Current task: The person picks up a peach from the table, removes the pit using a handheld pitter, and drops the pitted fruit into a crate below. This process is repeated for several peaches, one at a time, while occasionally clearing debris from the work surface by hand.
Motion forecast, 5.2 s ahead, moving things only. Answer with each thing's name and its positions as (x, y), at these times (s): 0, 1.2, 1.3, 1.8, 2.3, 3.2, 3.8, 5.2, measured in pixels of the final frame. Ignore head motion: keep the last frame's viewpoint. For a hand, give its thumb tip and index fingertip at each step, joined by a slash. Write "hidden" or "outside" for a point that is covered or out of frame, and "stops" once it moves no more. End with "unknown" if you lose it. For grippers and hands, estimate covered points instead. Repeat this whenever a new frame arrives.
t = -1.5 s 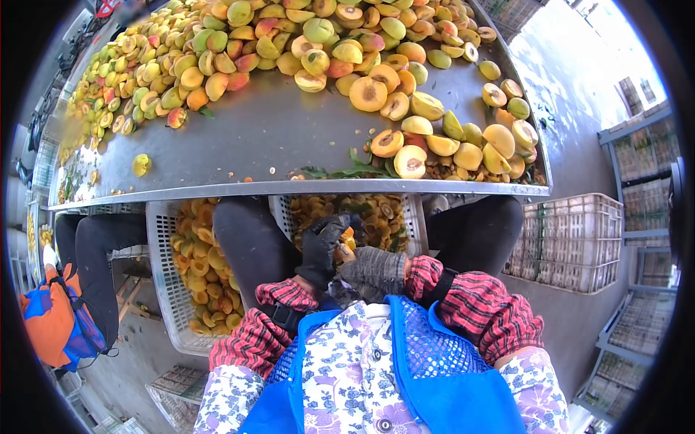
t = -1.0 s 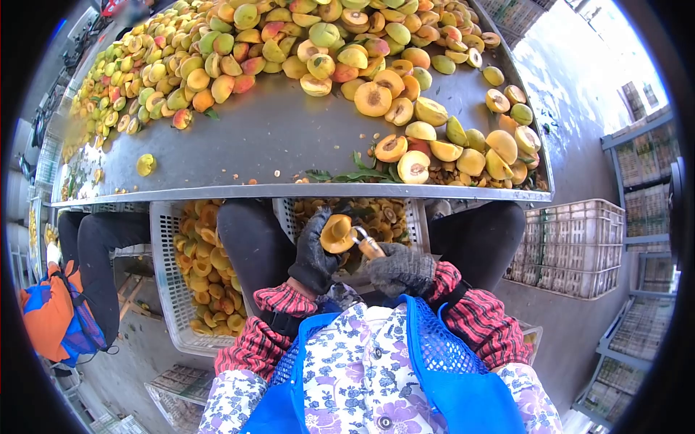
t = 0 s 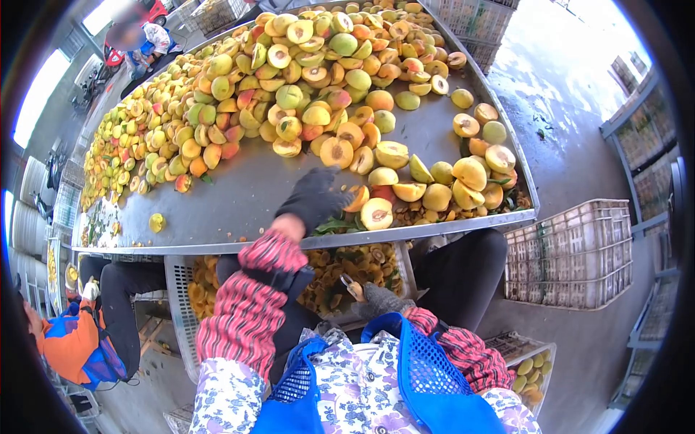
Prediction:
wooden-handled peach pitter: (354, 289) (386, 235) (388, 235) (386, 248) (346, 265) (334, 269) (330, 279) (330, 296)
orange peach half: (355, 199) (359, 244) (361, 245) (364, 233) (313, 254) (325, 256) (329, 262) (329, 281)
left hand: (342, 195)/(341, 173) (354, 263)/(351, 234) (356, 264)/(354, 240) (321, 253)/(329, 229) (283, 234)/(313, 225) (318, 252)/(319, 236) (320, 259)/(319, 245) (322, 263)/(338, 265)
right hand: (354, 307)/(360, 296) (363, 256)/(364, 239) (365, 253)/(366, 238) (380, 236)/(368, 227) (338, 286)/(345, 269) (334, 294)/(345, 275) (327, 302)/(337, 285) (345, 331)/(333, 323)

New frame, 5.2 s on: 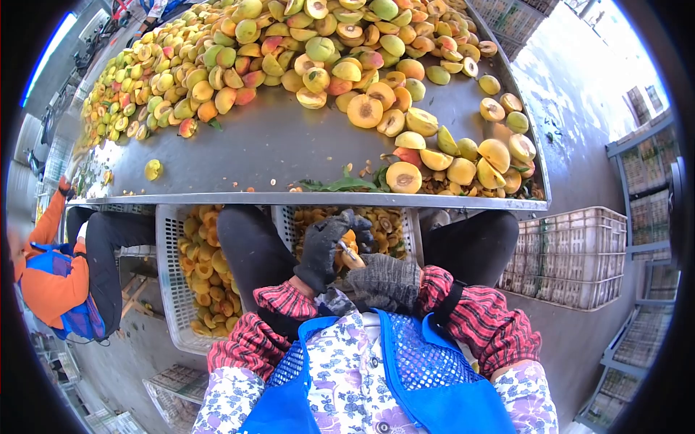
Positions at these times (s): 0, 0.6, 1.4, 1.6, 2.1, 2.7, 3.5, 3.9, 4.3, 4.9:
wooden-handled peach pitter: (352, 258) (364, 263) (394, 250) (401, 246) (421, 203) (376, 233) (362, 242) (359, 247) (348, 250) (341, 253)
pale yellow peach half: (403, 178) (403, 178) (415, 176) (413, 177) (390, 215) (352, 223) (349, 229) (346, 236) (344, 233) (340, 236)
left hand: (347, 220)/(362, 225) (333, 211)/(349, 210) (418, 180)/(408, 156) (414, 181)/(407, 160) (393, 209)/(394, 189) (355, 210)/(365, 192) (348, 216)/(356, 204) (352, 227)/(361, 209) (337, 220)/(342, 210) (336, 220)/(348, 219)
right hand: (364, 298)/(351, 287) (364, 287)/(357, 286) (388, 266)/(393, 262) (396, 265)/(401, 260) (401, 218)/(400, 208) (367, 253)/(378, 240) (354, 264)/(363, 249) (351, 271)/(351, 264) (342, 271)/(350, 258) (348, 292)/(335, 280)

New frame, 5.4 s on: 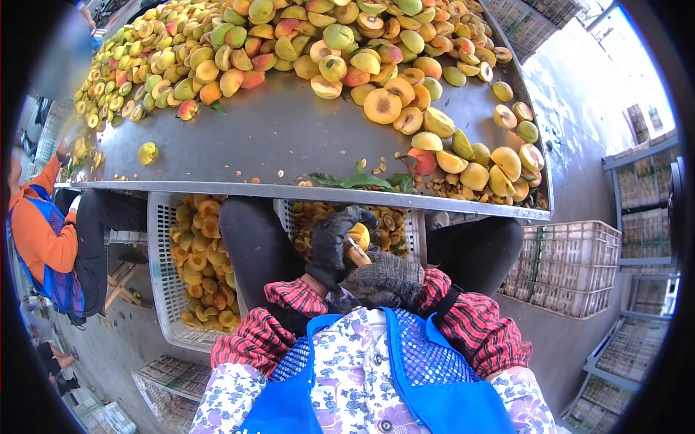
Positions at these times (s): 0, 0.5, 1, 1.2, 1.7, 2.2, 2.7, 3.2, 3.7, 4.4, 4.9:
wooden-handled peach pitter: (358, 256) (368, 263) (387, 251) (379, 247) (396, 237) (407, 220) (384, 189) (384, 186) (368, 220) (355, 233) (353, 233)
pale yellow peach half: (357, 237) (350, 236) (215, 232) hidden hidden hidden hidden hidden hidden hidden hidden
yellow-green peach half: (332, 67) (332, 67) (332, 67) (332, 67) (339, 69) (338, 151) (369, 218) (359, 197) (328, 204) (329, 223) (332, 221)
left hand: (359, 221)/(369, 219) (355, 239)/(348, 211) (220, 219)/(219, 209) (220, 154)/(210, 135) (351, 72)/(345, 58) (320, 119)/(359, 126) (379, 209)/(386, 181) (367, 198)/(368, 180) (304, 187)/(328, 181) (309, 196)/(335, 190) (312, 200)/(335, 188)
right hand: (363, 290)/(351, 288) (368, 291)/(363, 284) (384, 279)/(380, 276) (377, 272)/(373, 273) (392, 257)/(383, 252) (396, 245)/(389, 230) (378, 213)/(382, 197) (366, 198)/(367, 190) (355, 242)/(352, 226) (350, 260)/(359, 239) (350, 254)/(361, 238)

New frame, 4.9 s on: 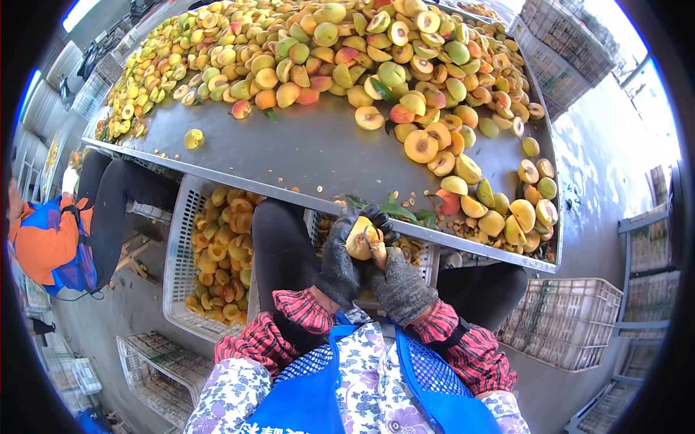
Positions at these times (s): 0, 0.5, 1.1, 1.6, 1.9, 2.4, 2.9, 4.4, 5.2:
wooden-handled peach pitter: (378, 253) (373, 257) (375, 268) (372, 272) (373, 274) (388, 281) (405, 270) (380, 258) (391, 272)
yellow-green peach half: (362, 239) (364, 241) (372, 250) (371, 254) (376, 257) hidden hidden hidden hidden
yellow peach half: (369, 117) (369, 117) (369, 117) (369, 117) (369, 117) (369, 117) (385, 129) (379, 238) (310, 227)
left hand: (349, 217)/(370, 210) (361, 235)/(363, 222) (378, 246)/(384, 233) (372, 236)/(382, 236) (376, 235)/(391, 238) (246, 184)/(237, 179) (398, 122)/(388, 115) (385, 241)/(388, 227) (308, 207)/(317, 198)
right hand: (372, 271)/(383, 259) (364, 281)/(373, 265) (367, 290)/(372, 283) (364, 300)/(363, 288) (368, 299)/(361, 294) (386, 296)/(390, 292) (400, 285)/(402, 277) (376, 282)/(382, 263) (382, 294)/(383, 289)

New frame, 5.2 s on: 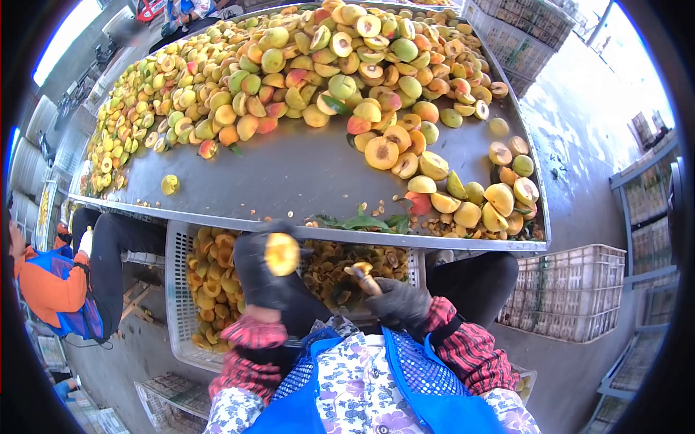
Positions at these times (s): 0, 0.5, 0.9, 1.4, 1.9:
wooden-handled peach pitter: (368, 283) (375, 282) (398, 281) (427, 217) (423, 232)
large golden peach half: (381, 153) (381, 153) (386, 160) (396, 220) (390, 240)
left hand: (271, 237)/(280, 227) (321, 164)/(320, 143) (389, 162)/(388, 142) (399, 223)/(400, 197) (397, 242)/(393, 225)
right hand: (362, 307)/(365, 301) (378, 298)/(383, 290) (395, 290)/(400, 290) (409, 230)/(409, 222) (401, 243)/(397, 235)

